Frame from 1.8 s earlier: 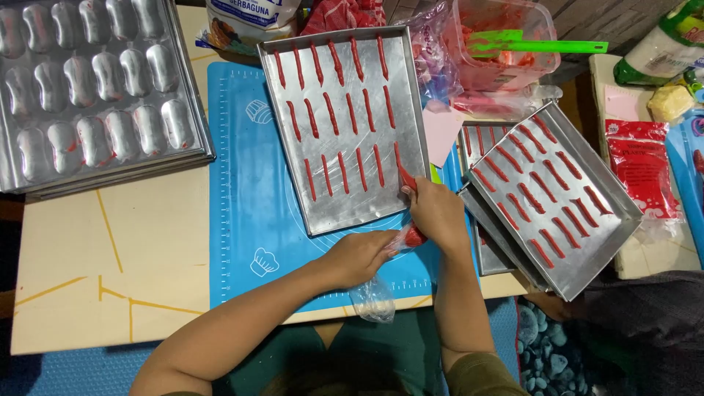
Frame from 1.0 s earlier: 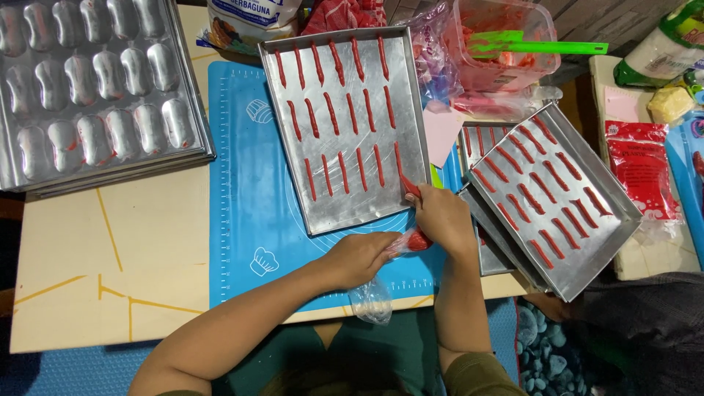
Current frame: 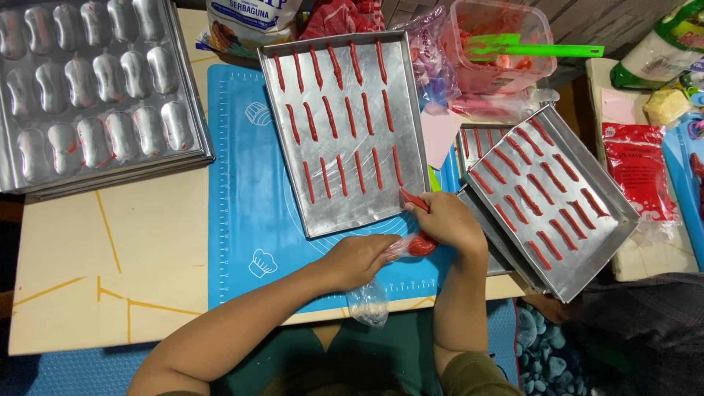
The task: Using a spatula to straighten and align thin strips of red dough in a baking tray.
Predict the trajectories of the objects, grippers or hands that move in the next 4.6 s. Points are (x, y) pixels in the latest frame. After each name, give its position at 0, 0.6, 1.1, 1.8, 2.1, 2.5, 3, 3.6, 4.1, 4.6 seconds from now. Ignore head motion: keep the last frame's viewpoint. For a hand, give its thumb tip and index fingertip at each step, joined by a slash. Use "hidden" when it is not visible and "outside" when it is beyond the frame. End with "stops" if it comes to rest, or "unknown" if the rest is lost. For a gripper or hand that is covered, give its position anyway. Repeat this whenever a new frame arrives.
metal baking tray with red dough strips: (343, 133) (343, 133) (343, 133) (343, 133) (343, 133) (326, 122) (289, 96) (280, 56) (256, 57) (219, 37)
piping bag of red dough: (419, 235) (393, 221) (376, 188) (223, 153) (230, 138) (217, 198) stops
lime-yellow silicone spatula: (433, 179) (433, 179) (433, 179) (433, 179) (433, 179) (433, 179) (419, 146) (427, 153) (451, 138) (497, 183)
left hand: (392, 251)/(400, 237) (401, 264)/(404, 235) (374, 219)/(371, 193) (235, 170)/(249, 139) (265, 171)/(265, 160) (261, 148)/(253, 123) (216, 144)/(220, 123) (200, 124)/(197, 96) (178, 136)/(177, 103) (148, 141)/(136, 106)
right hand: (410, 207)/(412, 214) (412, 182)/(390, 191) (443, 171)/(402, 163) (447, 161)/(442, 144) (447, 162)/(439, 149) (415, 163)/(405, 153) (415, 170)/(421, 157) (433, 173)/(424, 157) (455, 139)/(446, 133) (491, 222)/(489, 192)

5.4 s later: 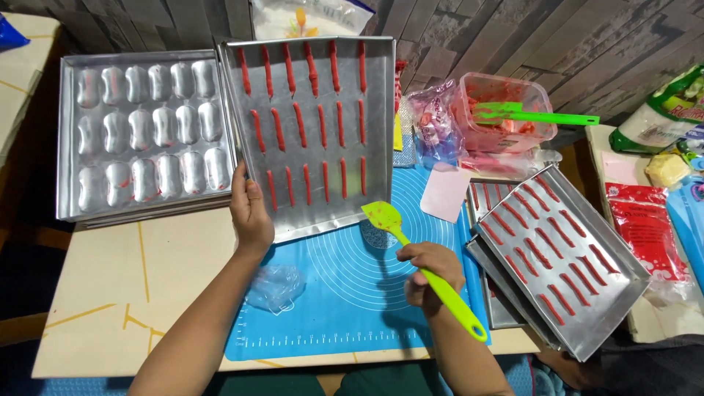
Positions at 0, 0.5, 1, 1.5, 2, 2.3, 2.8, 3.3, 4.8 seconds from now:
lime-yellow silicone spatula: (421, 266) (426, 255) (426, 254) (419, 248) (421, 250) (419, 248) (420, 249) (423, 249) (435, 247)
right hand: (414, 284)/(411, 267) (421, 273)/(415, 255) (433, 272)/(417, 257) (426, 262)/(412, 251) (430, 266)/(416, 252) (427, 264)/(412, 251) (430, 268)/(414, 252) (436, 266)/(419, 250) (455, 261)/(439, 253)

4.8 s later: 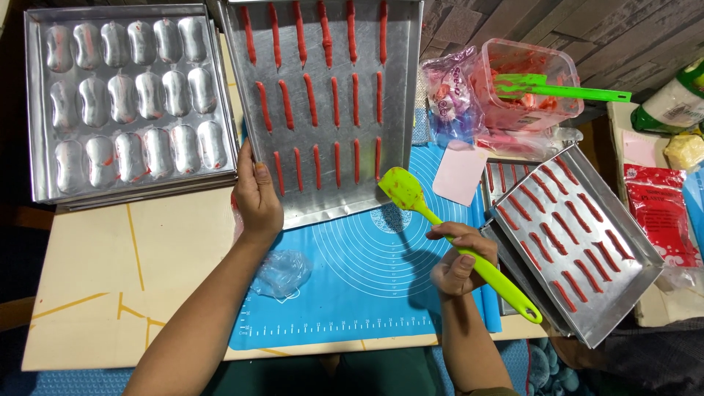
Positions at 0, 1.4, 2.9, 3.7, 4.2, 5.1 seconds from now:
lime-yellow silicone spatula: (454, 240) (456, 241) (419, 253) (423, 250) (405, 257) (402, 257)
right hand: (475, 255)/(457, 245) (474, 258)/(457, 239) (414, 277)/(409, 250) (425, 276)/(415, 247) (405, 290)/(398, 258) (400, 292)/(392, 257)

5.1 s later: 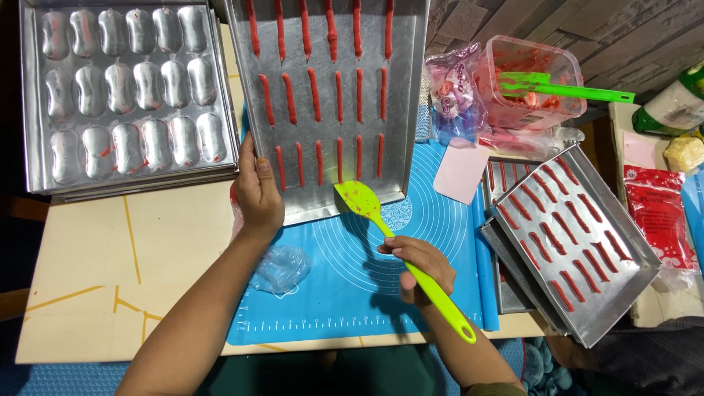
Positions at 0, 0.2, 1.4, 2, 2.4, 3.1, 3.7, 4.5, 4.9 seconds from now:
lime-yellow silicone spatula: (403, 255) (405, 257) (384, 268) (380, 262) (381, 265) (385, 262) (381, 266) (360, 276) (364, 275)
right hand: (401, 290)/(393, 255) (403, 290)/(395, 256) (379, 307)/(374, 271) (372, 301)/(368, 264) (374, 304)/(369, 269) (379, 301)/(374, 265) (376, 307)/(369, 269) (357, 322)/(350, 282) (362, 320)/(354, 284)

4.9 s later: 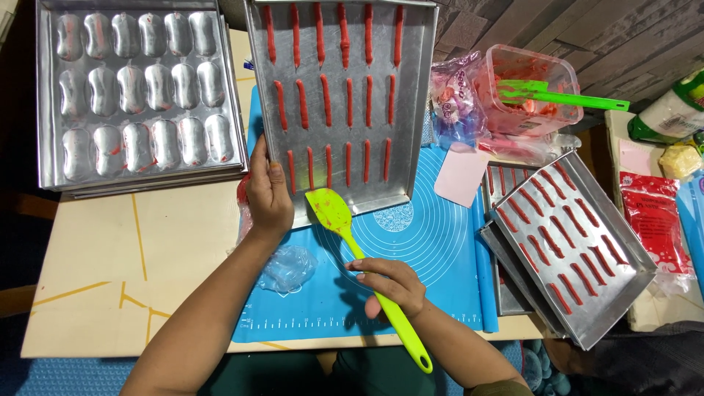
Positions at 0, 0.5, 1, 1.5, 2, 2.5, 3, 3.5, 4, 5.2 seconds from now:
metal baking tray with red dough strips: (339, 108) (342, 109) (342, 109) (343, 109) (343, 109) (348, 116) stops
lime-yellow silicone spatula: (367, 273) (366, 277) (354, 277) (352, 278) (360, 281) (521, 233) (459, 231) (450, 232) (448, 232) (479, 223)
right hand: (365, 317)/(357, 281) (364, 323)/(356, 284) (349, 322)/(345, 285) (347, 324)/(343, 288) (356, 328)/(350, 288) (522, 232)/(521, 237) (448, 231)/(458, 226) (445, 240)/(449, 224) (444, 241)/(445, 224) (478, 232)/(473, 212)

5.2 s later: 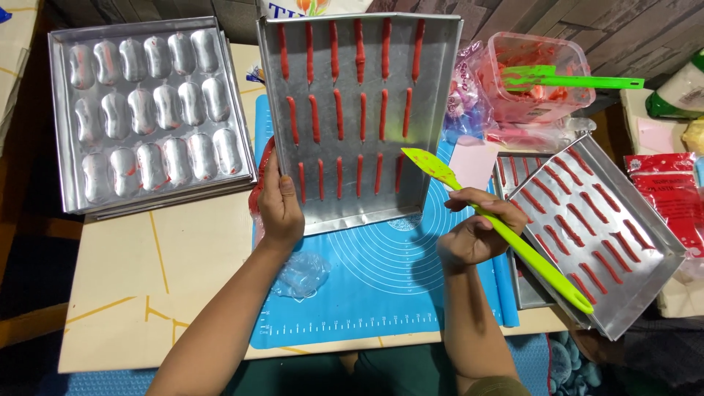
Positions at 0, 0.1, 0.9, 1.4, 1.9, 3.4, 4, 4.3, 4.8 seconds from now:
lime-yellow silicone spatula: (488, 219) (487, 216) (483, 220) (456, 223) (461, 223) (471, 220) (433, 233) (436, 236) (405, 247)
right hand: (488, 228)/(482, 207) (487, 225)/(481, 205) (483, 227)/(472, 210) (451, 232)/(443, 214) (458, 233)/(449, 214) (463, 223)/(452, 206) (424, 245)/(416, 223) (429, 250)/(420, 226) (397, 265)/(390, 238)

